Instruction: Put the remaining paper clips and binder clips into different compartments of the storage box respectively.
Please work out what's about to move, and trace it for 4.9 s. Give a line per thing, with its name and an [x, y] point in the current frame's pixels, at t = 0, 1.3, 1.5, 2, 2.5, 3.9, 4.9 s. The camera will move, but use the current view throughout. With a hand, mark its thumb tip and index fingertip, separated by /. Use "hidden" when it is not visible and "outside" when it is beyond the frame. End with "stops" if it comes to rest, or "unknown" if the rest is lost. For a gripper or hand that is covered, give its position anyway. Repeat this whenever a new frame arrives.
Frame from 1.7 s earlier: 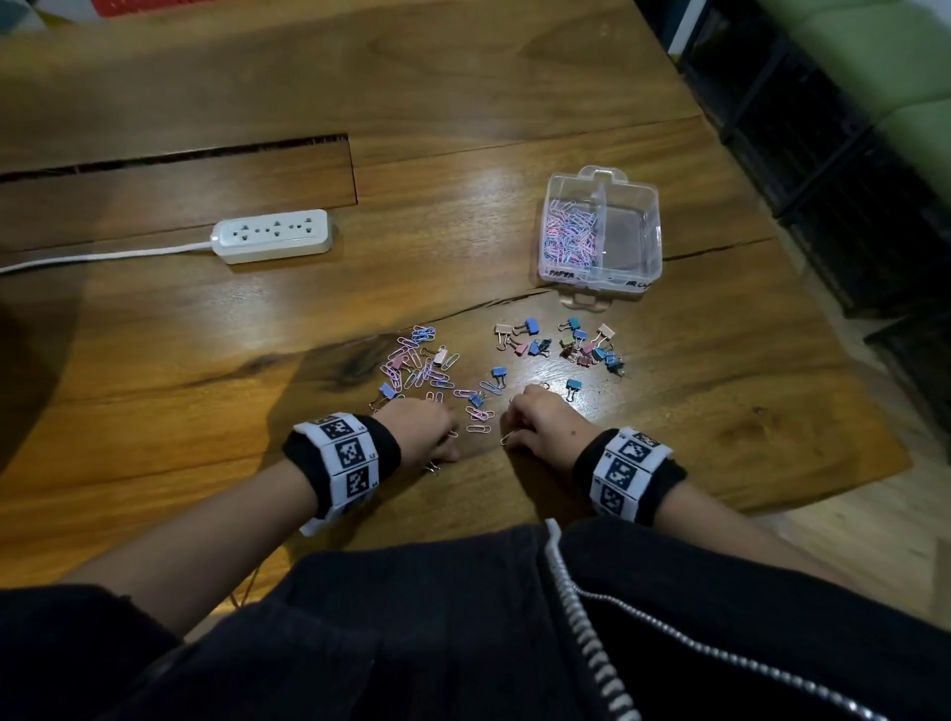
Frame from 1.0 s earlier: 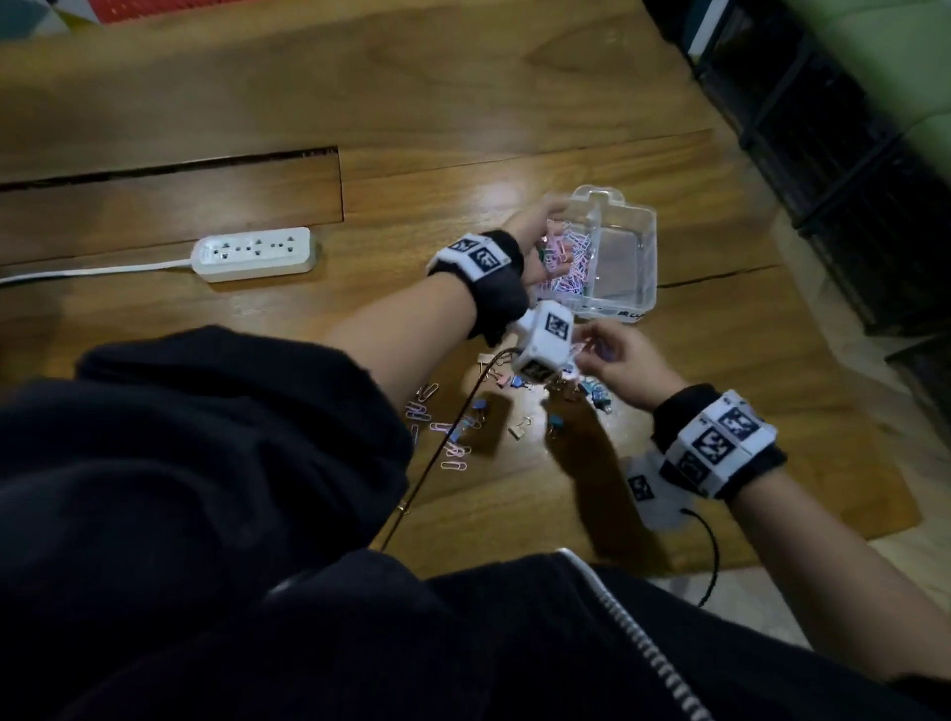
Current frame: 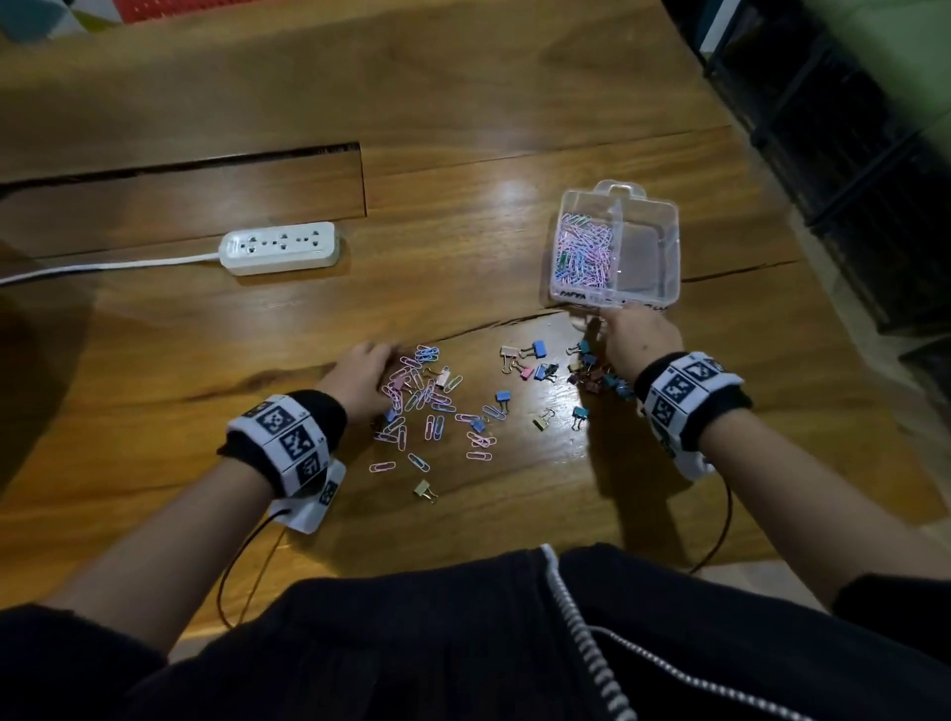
left hand: [394, 402]/[395, 341] [429, 357]/[438, 361] [389, 339]/[402, 340] [403, 399]/[387, 391] [425, 428]/[407, 426] [392, 380]/[380, 369] [422, 387]/[412, 374]
right hand: [606, 328]/[600, 322] [609, 333]/[610, 336] [614, 345]/[615, 338] [469, 374]/[475, 381] [491, 388]/[494, 379] [468, 368]/[450, 371] [442, 387]/[447, 400]

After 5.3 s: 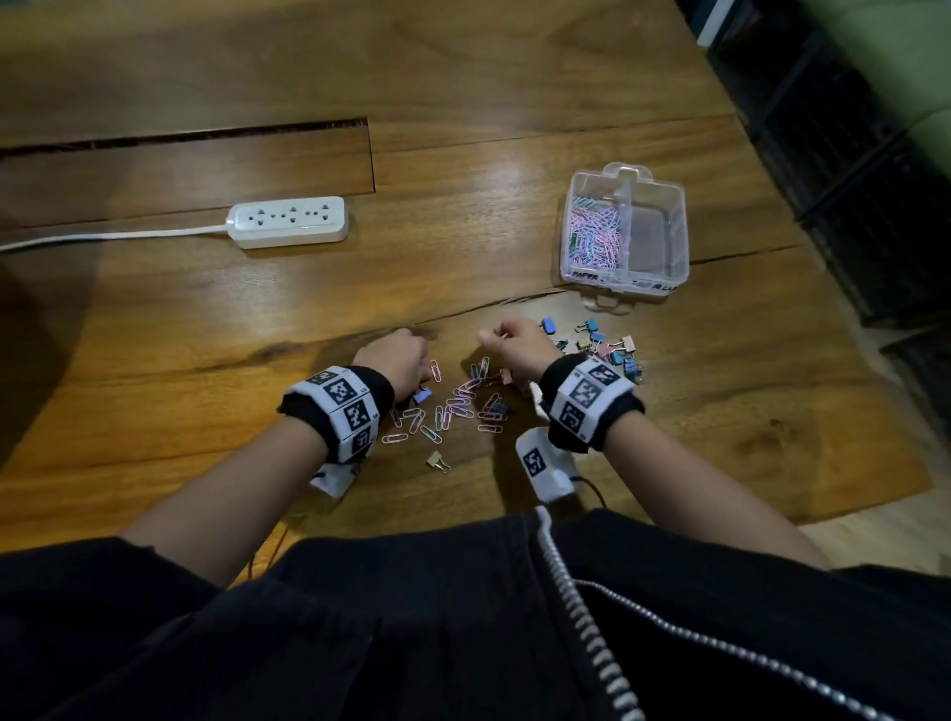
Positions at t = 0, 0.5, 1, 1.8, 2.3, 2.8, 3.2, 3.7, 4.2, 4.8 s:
yellow binder clip: [435, 461] [435, 461] [435, 461] [435, 461] [435, 461] [435, 461] [435, 461] [462, 444] stops
bunch of paper clips: hidden hidden [407, 347] [403, 387] [407, 401] [411, 416] hidden hidden hidden [424, 371]
left hand: [433, 363]/[423, 364] [426, 362]/[408, 367] [428, 326]/[423, 327] [418, 366]/[432, 357] [419, 418]/[403, 415] [417, 393]/[423, 397] [442, 394]/[431, 405] [472, 418]/[460, 391] [464, 408]/[461, 395] [427, 348]/[436, 358]
right hand: [477, 332]/[479, 345] [471, 367]/[482, 361] [482, 348]/[483, 354] [485, 355]/[486, 358] [457, 400]/[471, 390] [526, 377]/[524, 379] [504, 381]/[508, 399] [495, 406]/[511, 410] [531, 376]/[538, 386] [485, 427]/[495, 417]

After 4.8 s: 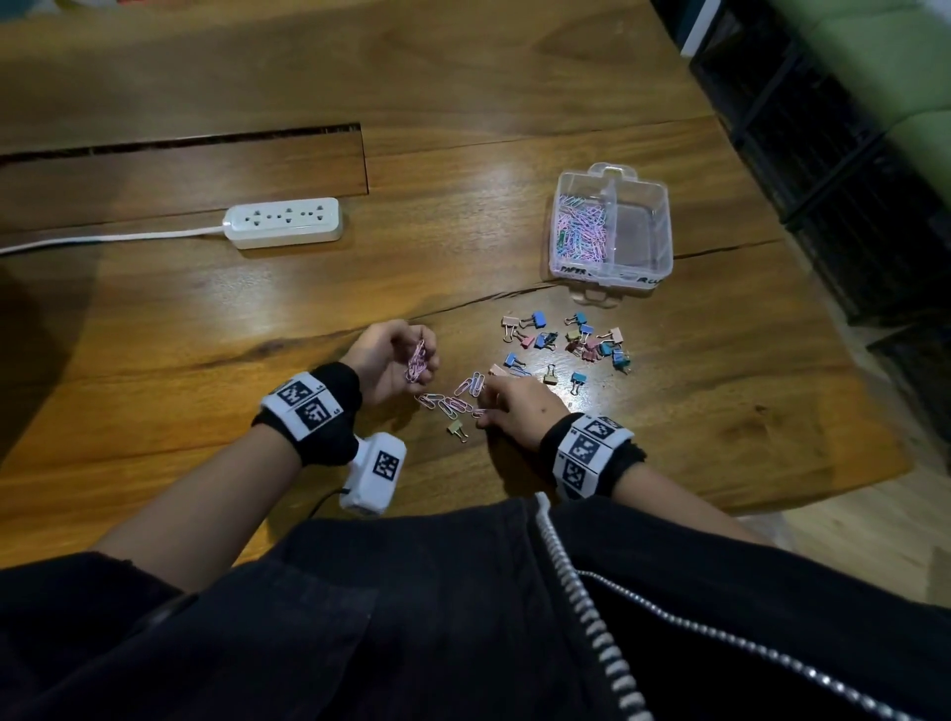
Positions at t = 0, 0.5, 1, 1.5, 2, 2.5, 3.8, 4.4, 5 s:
bunch of paper clips: [418, 361] [419, 387] [419, 385] hidden hidden hidden [415, 393] hidden hidden
left hand: [420, 339]/[429, 348] [440, 397]/[444, 377] [429, 360]/[420, 371] [443, 373]/[450, 377] [471, 396]/[465, 381] [430, 360]/[432, 383] [435, 372]/[433, 382] [465, 385]/[449, 392] [538, 316]/[543, 330]
right hand: [478, 417]/[488, 407] [498, 367]/[508, 383] [490, 369]/[506, 367] [499, 372]/[489, 363] [492, 338]/[505, 365] [473, 388]/[479, 369] [512, 358]/[533, 351] [623, 314]/[625, 302] [557, 260]/[581, 275]

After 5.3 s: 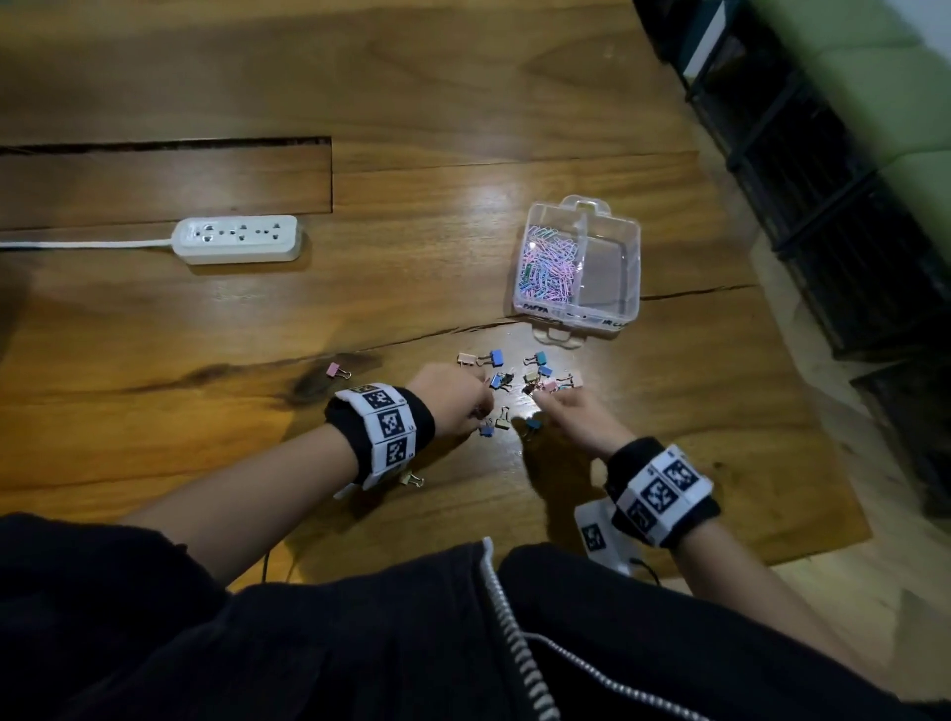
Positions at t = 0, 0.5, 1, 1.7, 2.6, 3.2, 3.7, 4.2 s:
pale pink binder clip: [449, 410] [449, 410] [449, 410] [449, 410] [459, 435] [481, 454] [488, 462] [489, 485]
left hand: [489, 417]/[495, 405] [495, 383]/[480, 403] [573, 203]/[570, 232] [386, 389]/[382, 356] [434, 472]/[453, 419] [465, 436]/[480, 431] [476, 464]/[492, 436] [525, 412]/[532, 405]
right hand: [530, 389]/[543, 420] [562, 398]/[561, 402] [597, 255]/[602, 274] [553, 268]/[534, 266] [543, 458]/[553, 420] [597, 361]/[592, 356] [568, 377]/[565, 349] [595, 429]/[589, 419]

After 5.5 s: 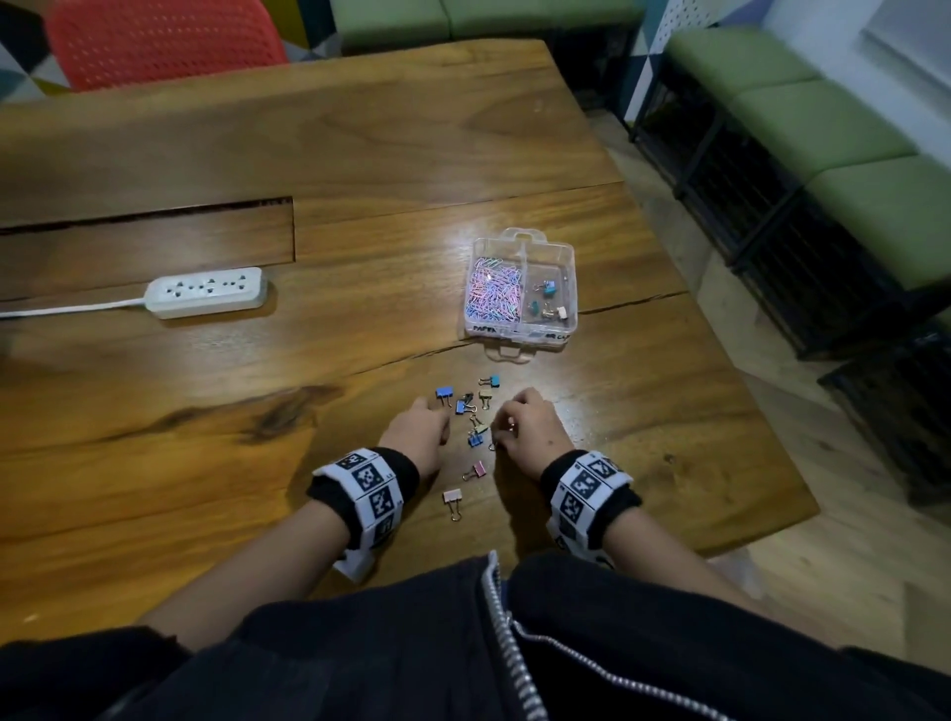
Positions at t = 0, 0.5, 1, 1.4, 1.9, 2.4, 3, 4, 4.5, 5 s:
left hand: [431, 440]/[443, 438] [543, 301]/[546, 290] [474, 367]/[488, 346] [469, 425]/[483, 402] [517, 367]/[523, 351] [508, 362]/[523, 354] [468, 411]/[471, 404] [494, 437]/[513, 408] [465, 498]/[484, 480] [498, 439]/[497, 434]
right hand: [497, 428]/[495, 420] [541, 445]/[537, 441] [556, 288]/[558, 280] [506, 474]/[501, 413] [544, 469]/[535, 464] [567, 317]/[560, 311] [501, 430]/[487, 417] [539, 455]/[538, 449] [529, 441]/[527, 433] [517, 447]/[511, 442]

